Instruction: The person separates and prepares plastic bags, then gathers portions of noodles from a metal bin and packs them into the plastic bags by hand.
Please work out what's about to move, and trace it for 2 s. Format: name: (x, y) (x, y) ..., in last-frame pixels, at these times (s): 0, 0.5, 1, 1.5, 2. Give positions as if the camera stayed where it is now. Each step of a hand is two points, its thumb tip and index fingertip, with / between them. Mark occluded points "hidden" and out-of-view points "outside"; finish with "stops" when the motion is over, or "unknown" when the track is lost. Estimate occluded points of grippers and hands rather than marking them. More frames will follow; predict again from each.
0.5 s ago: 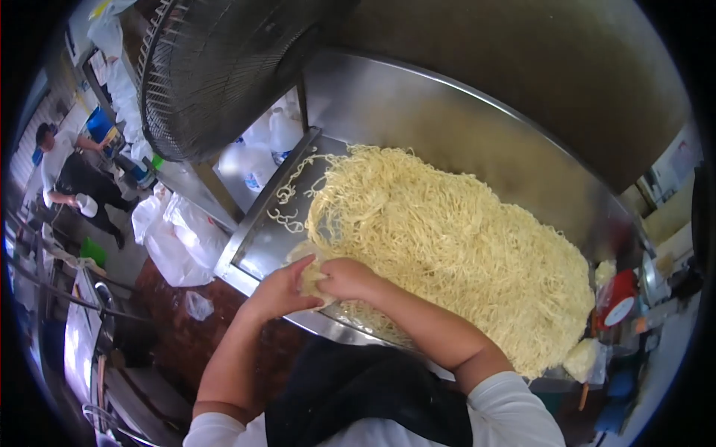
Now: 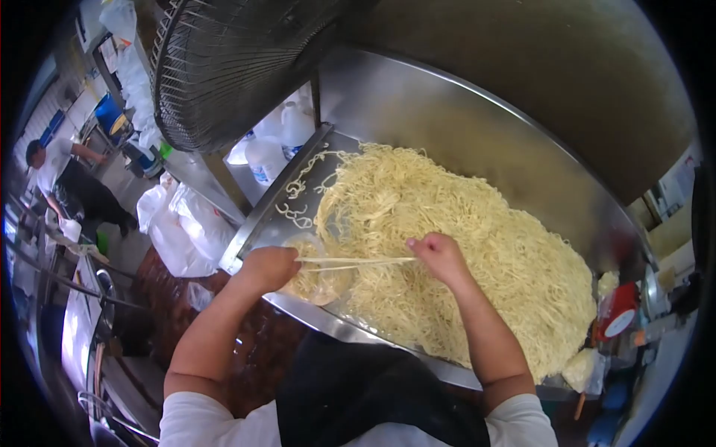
clear plastic bag of noodles: (313, 275) (302, 272) (304, 266) (317, 266) (386, 325)
left hand: (298, 263)/(289, 262) (268, 267)/(264, 263) (276, 247)/(284, 225) (299, 224)/(310, 222) (383, 280)/(393, 271)
right hand: (408, 240)/(422, 256) (440, 201)/(453, 213) (327, 297)/(337, 288) (342, 257)/(347, 246) (431, 343)/(422, 333)

